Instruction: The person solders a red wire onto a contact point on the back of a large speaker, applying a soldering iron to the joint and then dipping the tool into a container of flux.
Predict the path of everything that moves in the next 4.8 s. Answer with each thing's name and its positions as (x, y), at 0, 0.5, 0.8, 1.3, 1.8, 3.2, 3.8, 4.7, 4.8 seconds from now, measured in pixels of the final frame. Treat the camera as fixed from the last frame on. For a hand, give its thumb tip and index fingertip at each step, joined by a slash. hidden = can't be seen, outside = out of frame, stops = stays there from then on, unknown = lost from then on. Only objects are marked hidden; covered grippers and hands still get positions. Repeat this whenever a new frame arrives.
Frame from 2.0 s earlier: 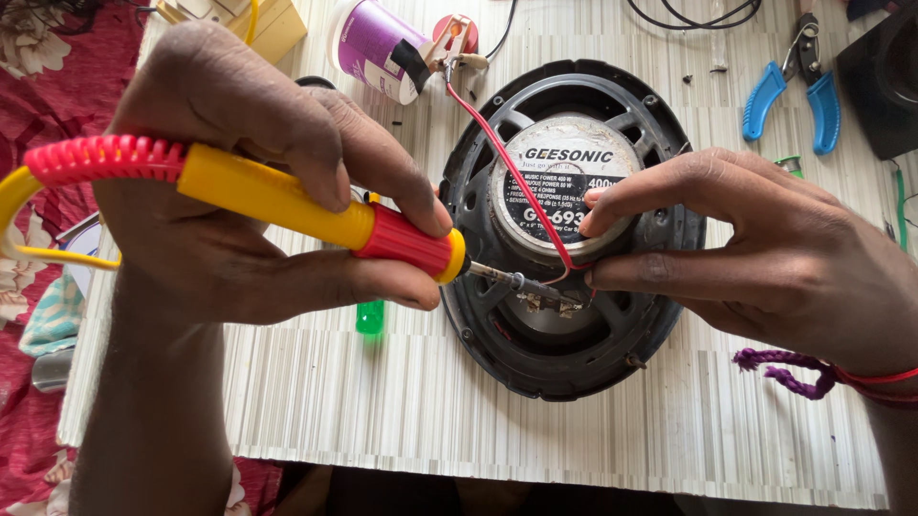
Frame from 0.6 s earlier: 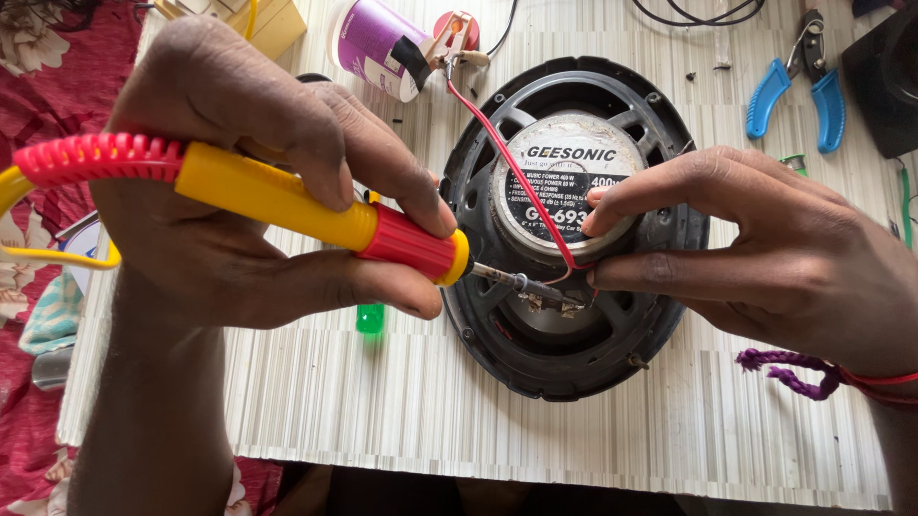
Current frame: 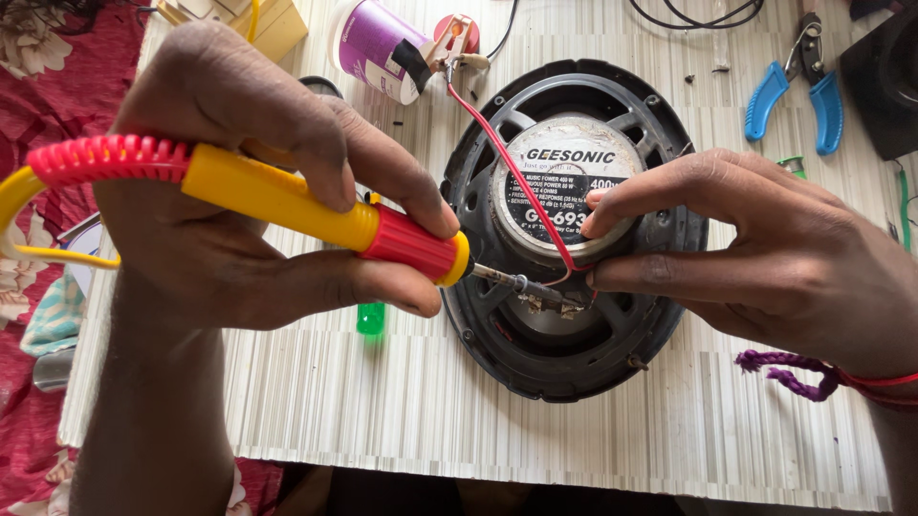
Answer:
yellow and red soldering iron: (349, 225) (353, 225) (343, 219) (344, 219) (348, 227) (328, 226) (324, 231) (340, 236) (340, 237)
left hand: (413, 306)/(330, 150) (417, 301)/(356, 170) (411, 300)/(339, 149) (413, 301)/(342, 159) (412, 306)/(337, 160) (411, 314)/(317, 168) (403, 315)/(310, 195) (406, 321)/(337, 208) (411, 322)/(337, 208)

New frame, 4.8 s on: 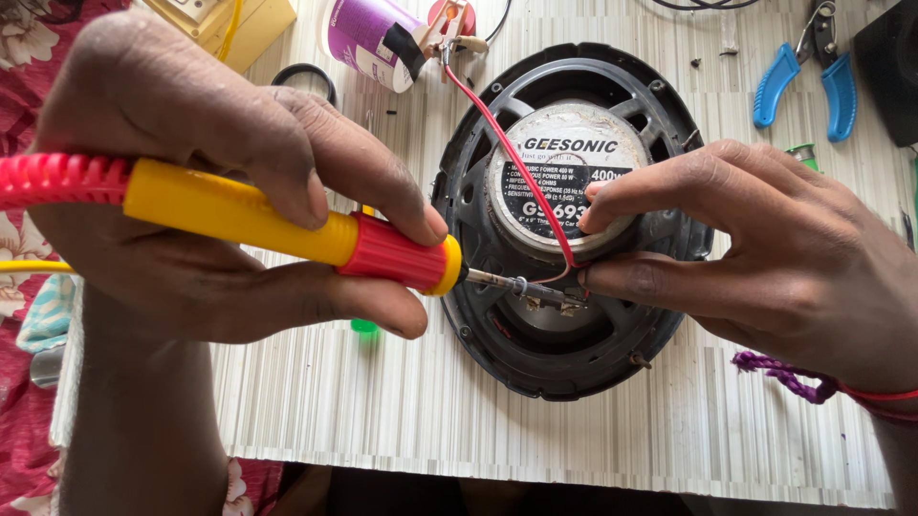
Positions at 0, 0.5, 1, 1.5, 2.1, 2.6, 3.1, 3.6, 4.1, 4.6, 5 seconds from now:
yellow and red soldering iron: (324, 236) (306, 244) (316, 248) (319, 251) (316, 257) (304, 243) (310, 249) (315, 254) (318, 258) (309, 262) (309, 264)
left hand: (402, 324)/(319, 206) (393, 329)/(288, 222) (396, 337)/(311, 228) (394, 340)/(315, 234) (396, 336)/(304, 250) (393, 319)/(299, 221) (395, 327)/(305, 219) (400, 334)/(310, 233) (400, 342)/(310, 236) (396, 350)/(302, 248) (393, 352)/(295, 250)
right hand: (656, 288)/(602, 286) (669, 289)/(601, 282) (671, 288)/(603, 280) (672, 293)/(604, 282) (662, 292)/(604, 283) (662, 292)/(605, 283) (666, 296)/(605, 283) (641, 307)/(602, 283) (650, 305)/(604, 284) (656, 304)/(602, 286) (659, 301)/(601, 282)

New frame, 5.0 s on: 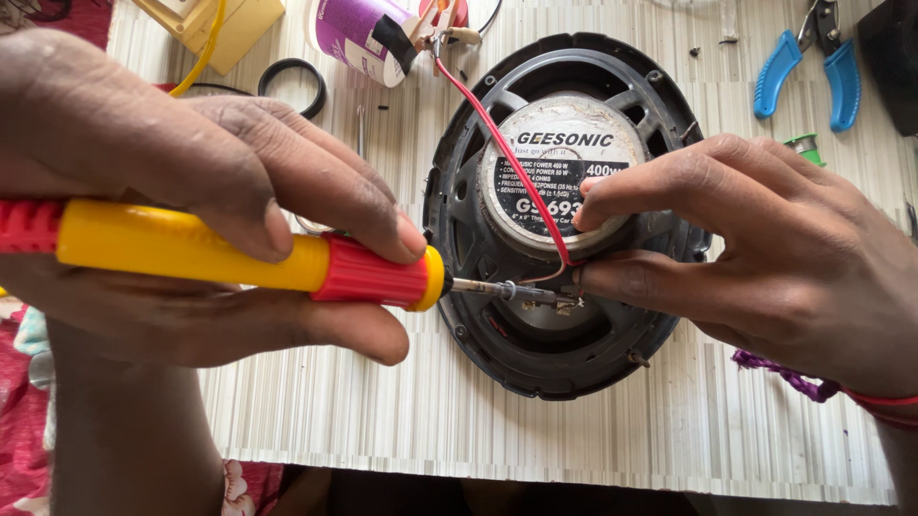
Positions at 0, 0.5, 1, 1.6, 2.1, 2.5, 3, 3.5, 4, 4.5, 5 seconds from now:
yellow and red soldering iron: (293, 262) (291, 264) (304, 270) (302, 293) (313, 344) (308, 355) (311, 347) (312, 347) (295, 336) (312, 330) (301, 341)
left hand: (383, 351)/(275, 249) (374, 358)/(274, 259) (383, 360)/(278, 270) (408, 382)/(257, 303) (434, 400)/(343, 364) (419, 419)/(310, 379) (432, 406)/(360, 365) (430, 407)/(315, 376) (407, 400)/(302, 356) (420, 401)/(287, 355) (422, 407)/(311, 374)
right hand: (658, 293)/(599, 274) (660, 295)/(600, 279) (651, 304)/(603, 279) (660, 303)/(599, 281) (663, 305)/(597, 278) (658, 306)/(598, 280) (657, 310)/(595, 280) (651, 313)/(592, 283) (654, 309)/(591, 283) (639, 319)/(598, 284) (639, 319)/(593, 283)

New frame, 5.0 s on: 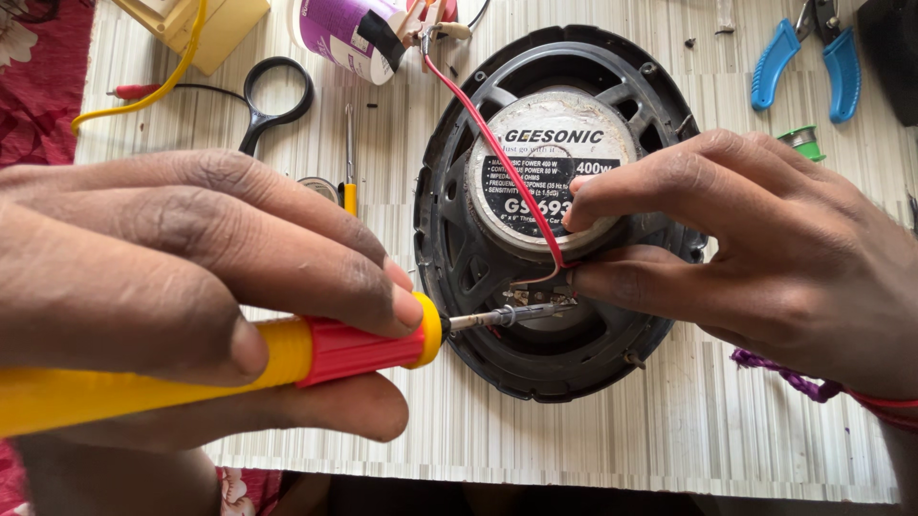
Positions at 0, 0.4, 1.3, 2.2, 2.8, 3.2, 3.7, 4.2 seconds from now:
yellow and red soldering iron: (278, 353) (254, 343) (270, 342) (271, 355) (255, 354) (261, 350) (262, 351) (267, 369)
left hand: (409, 417)/(290, 387) (377, 397)/(228, 351) (391, 402)/(240, 357) (391, 416)/(225, 370) (371, 411)/(231, 373) (388, 411)/(246, 373) (388, 411)/(217, 368) (379, 412)/(290, 384)
right hand: (634, 314)/(587, 279) (634, 304)/(587, 277) (645, 293)/(586, 272) (631, 304)/(584, 280) (612, 306)/(584, 277) stops

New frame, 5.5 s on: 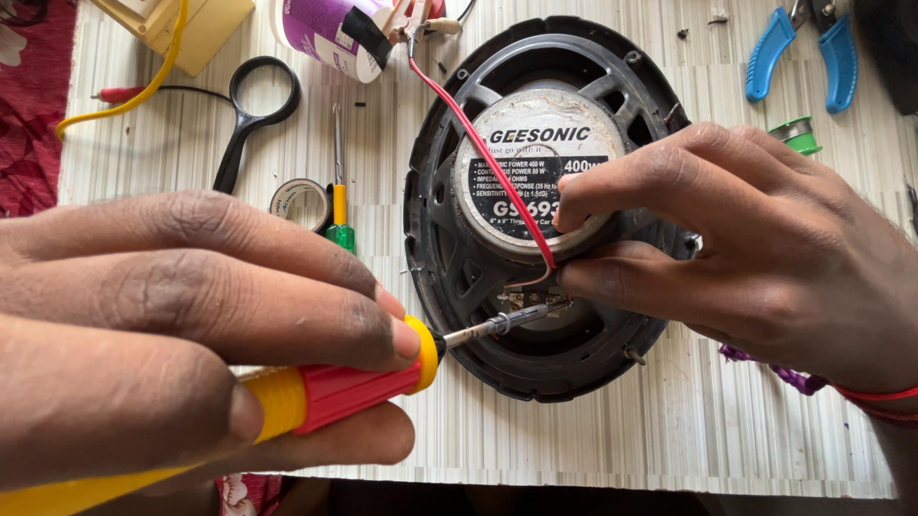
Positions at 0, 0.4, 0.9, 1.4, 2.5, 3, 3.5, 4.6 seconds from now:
yellow and red soldering iron: (273, 403) (271, 395) (259, 391) (234, 389) (216, 387) (226, 384) (231, 402) (228, 255)
red wire: (488, 156) (487, 157) (483, 157) (480, 156) (481, 156) (482, 157) (484, 157) (470, 182)
left hand: (395, 441)/(216, 430) (387, 438)/(208, 415) (388, 442)/(232, 417) (370, 429)/(209, 419) (347, 428)/(204, 386) (357, 421)/(213, 390) (356, 430)/(242, 408) (339, 338)/(192, 205)
right hand: (604, 306)/(577, 268) (606, 302)/(573, 276) (609, 300)/(573, 278) (609, 302)/(569, 275) (609, 302)/(573, 276) (611, 300)/(571, 273) (613, 299)/(573, 275) (621, 269)/(574, 272)

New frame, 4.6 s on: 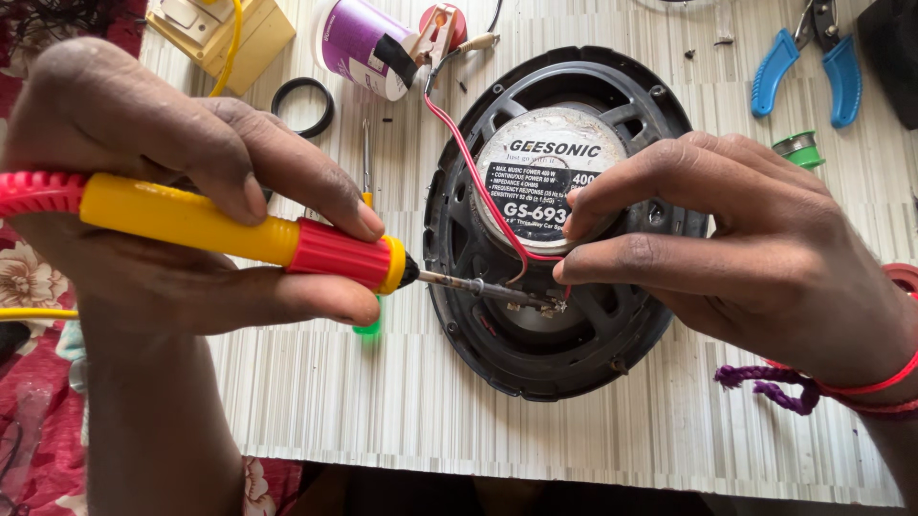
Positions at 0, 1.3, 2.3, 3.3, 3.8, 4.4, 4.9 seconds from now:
yellow and red soldering iron: (270, 239) (273, 229) (272, 229) (262, 240) (274, 228) (271, 198) (275, 195)
left hand: (358, 318)/(244, 197) (359, 295)/(239, 159) (351, 300)/(243, 175) (343, 306)/(229, 172) (350, 289)/(258, 157) (352, 247)/(234, 109) (344, 246)/(229, 110)

